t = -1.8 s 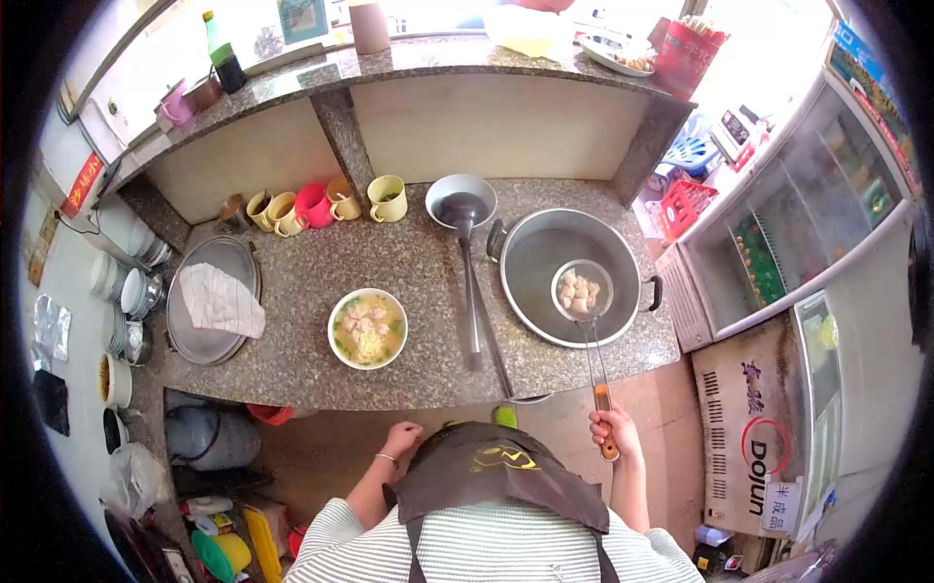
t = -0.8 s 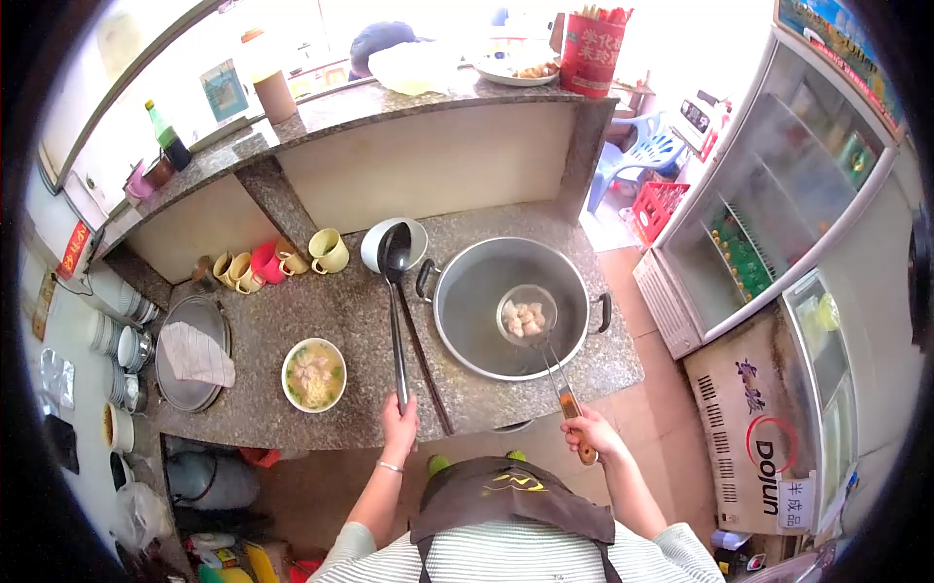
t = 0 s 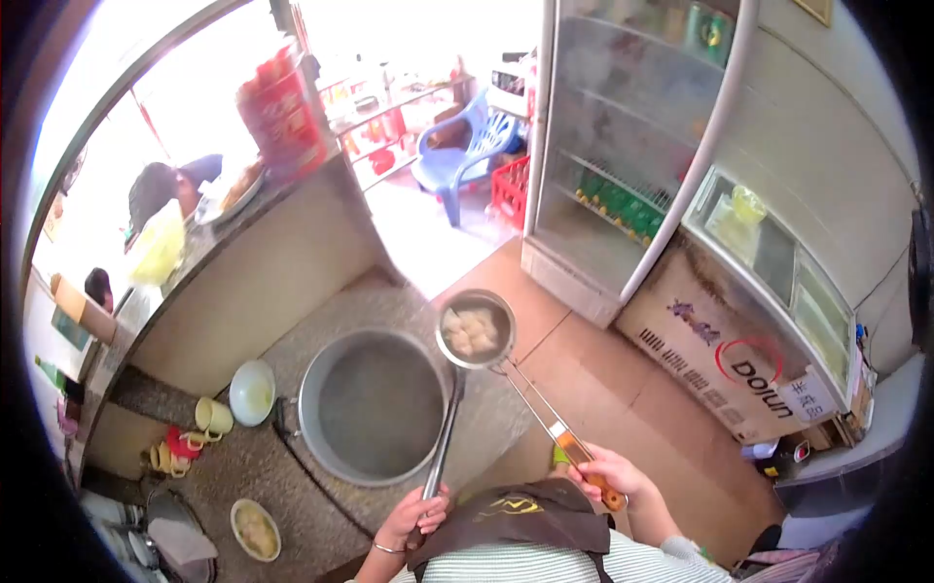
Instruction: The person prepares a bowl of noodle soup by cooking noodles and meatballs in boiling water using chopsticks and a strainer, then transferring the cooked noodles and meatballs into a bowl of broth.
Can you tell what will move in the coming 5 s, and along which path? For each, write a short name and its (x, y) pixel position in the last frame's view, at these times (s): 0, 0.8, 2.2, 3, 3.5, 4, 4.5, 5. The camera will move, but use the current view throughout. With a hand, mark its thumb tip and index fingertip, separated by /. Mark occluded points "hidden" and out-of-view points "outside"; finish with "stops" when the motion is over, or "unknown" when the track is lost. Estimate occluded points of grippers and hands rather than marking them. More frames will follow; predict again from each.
wire strainer with wooden handle: (506, 370) (543, 207) (354, 87) (343, 85) stops
black ladle with steel handle: (448, 423) (528, 193) (339, 77) (316, 79) stops
batch of pale meatballs: (470, 331) (514, 222) (345, 112) (339, 107) stops
left hand: (438, 499)/(447, 492) (544, 271)/(545, 272) (351, 110)/(351, 111) (330, 104)/(330, 106) stops
right hand: (583, 467)/(567, 451) (600, 235)/(589, 235) (380, 87)/(377, 91) (360, 87)/(359, 87) stops

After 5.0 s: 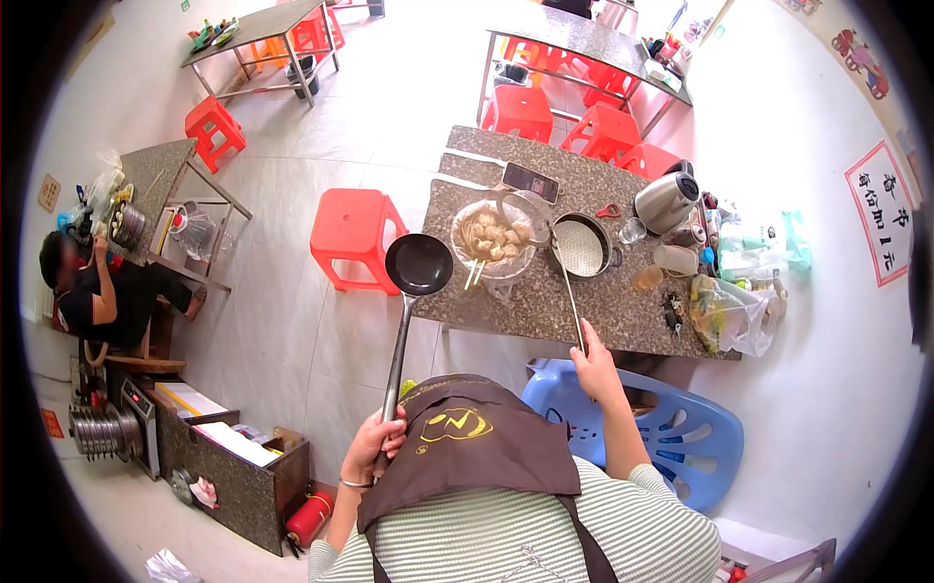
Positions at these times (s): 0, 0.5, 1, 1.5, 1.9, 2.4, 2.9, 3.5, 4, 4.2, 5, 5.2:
wire strainer with wooden handle: (558, 255) (556, 254) (558, 256) (558, 249) (561, 248) (565, 257) (567, 245) (472, 209) (263, 129) (227, 98) (199, 23) (212, 13)
black ladle with steel handle: (401, 332) (404, 324) (409, 311) (433, 272) (462, 267) (498, 254) (447, 241) (358, 225) (215, 166) (197, 136) (185, 57) (194, 56)
small pale food scraps: hidden hidden hidden hidden hidden hidden (534, 214) (450, 168) (251, 115) (214, 94) (190, 25) (204, 15)
left hand: (401, 423)/(402, 416) (399, 420)/(400, 412) (396, 408)/(398, 399) (405, 344)/(405, 342) (450, 318)/(442, 326) (488, 298)/(478, 303) (391, 315)/(400, 313) (311, 287)/(322, 283) (190, 214)/(197, 213) (178, 176)/(184, 174) (185, 69)/(187, 68) (194, 65)/(196, 65)
right hand: (575, 351)/(586, 323) (574, 349)/(582, 322) (586, 339)/(580, 319) (583, 334)/(578, 314) (577, 338)/(576, 314) (572, 343)/(573, 320) (591, 337)/(581, 323) (485, 332)/(483, 315) (263, 179)/(270, 175) (234, 123)/(238, 123) (209, 26)/(209, 27) (218, 21)/(219, 21)

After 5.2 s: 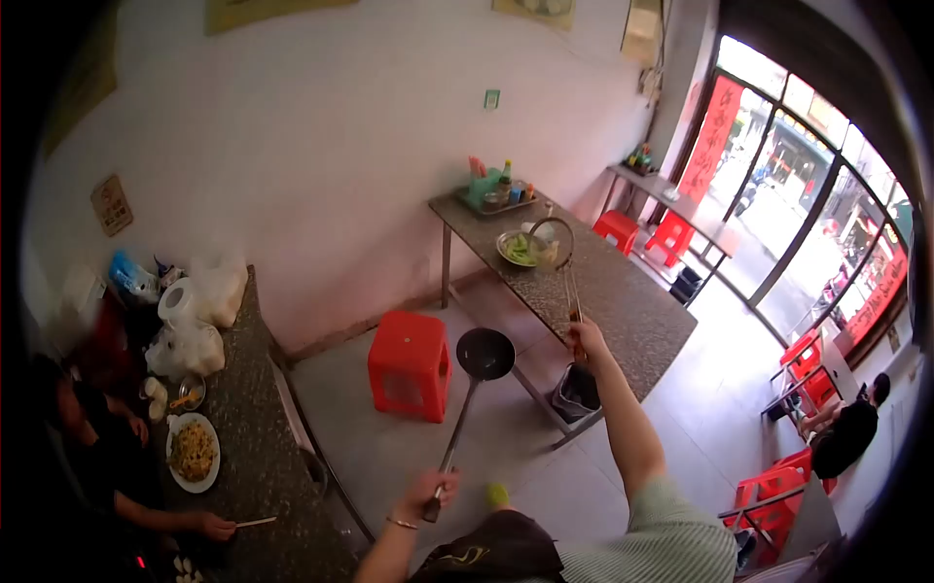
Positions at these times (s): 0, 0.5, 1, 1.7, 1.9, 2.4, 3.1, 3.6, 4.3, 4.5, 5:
wire strainer with wooden handle: (566, 274) (566, 239) (436, 475) hidden hidden hidden hidden hidden hidden hidden hidden
black ladle with steel handle: (463, 415) (472, 389) outside hidden hidden hidden hidden hidden hidden hidden hidden
left hand: (452, 480)/(457, 475) (479, 449)/(481, 446) outside unknown
right hand: (569, 326)/(569, 326) (562, 283)/(566, 270) (579, 518)/(551, 510) unknown

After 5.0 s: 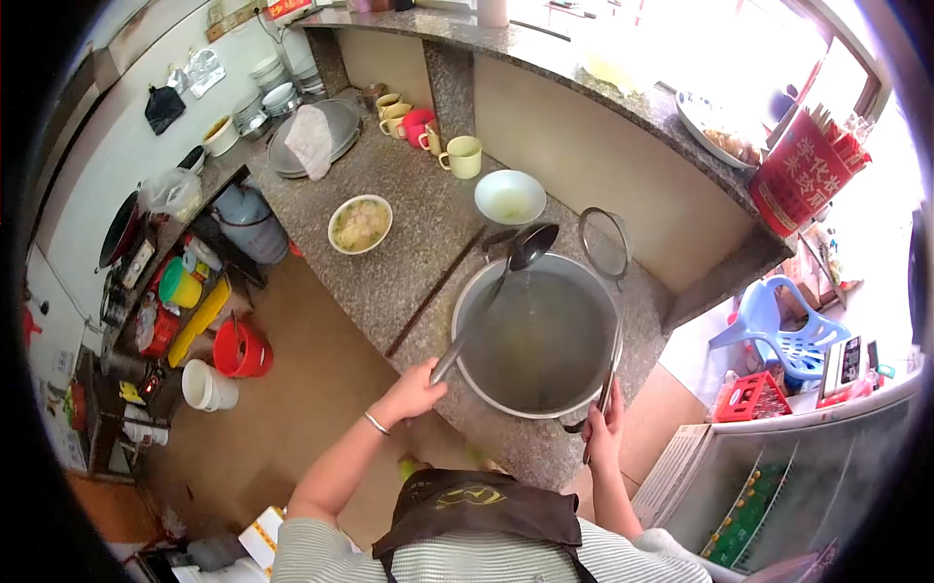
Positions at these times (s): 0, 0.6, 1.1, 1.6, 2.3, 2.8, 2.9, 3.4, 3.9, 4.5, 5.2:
wire strainer with wooden handle: (619, 291) (516, 240) (480, 232) (453, 226) stops
black ladle with steel handle: (492, 294) (459, 240) (453, 255) stops
round metal pot lid: (314, 138) (314, 138) (314, 138) (315, 141) (320, 126) (471, 269) (502, 305) (537, 335) (541, 342) (537, 330) (537, 330)
white cloth with thin red stripes: (309, 140) (309, 140) (309, 140) (315, 144) (300, 137) (417, 262) (463, 304) (508, 329) (514, 342) (531, 330) (531, 330)
long dark chopsticks: (433, 294) (433, 294) (433, 294) (448, 274) (439, 287) (426, 298) stops
left hand: (443, 382)/(442, 371) (406, 282)/(408, 265) (348, 273)/(356, 265) (306, 123)/(304, 111) (297, 106)/(299, 94) (456, 239)/(479, 223) (504, 294)/(528, 282) (548, 328)/(565, 320) (547, 332)/(563, 321) (513, 280)/(522, 277) (238, 227)/(241, 228)
right hand: (592, 407)/(615, 380) (424, 342)/(460, 326) (419, 271)/(442, 259) (389, 289)/(403, 285) (376, 334)/(387, 338) (436, 455)/(438, 459) (435, 457)/(436, 460) (431, 440)/(433, 439) (414, 440)/(415, 440) (423, 413)/(404, 410) (90, 280)/(109, 272)

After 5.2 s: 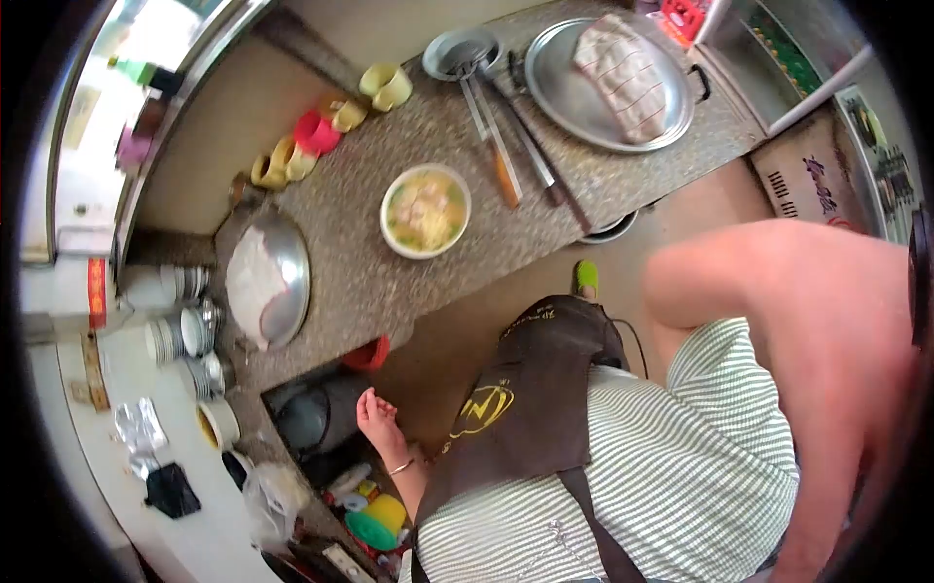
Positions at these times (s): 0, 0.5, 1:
left hand: (370, 392)/(373, 388) (364, 416)/(367, 412) (368, 407)/(372, 404)

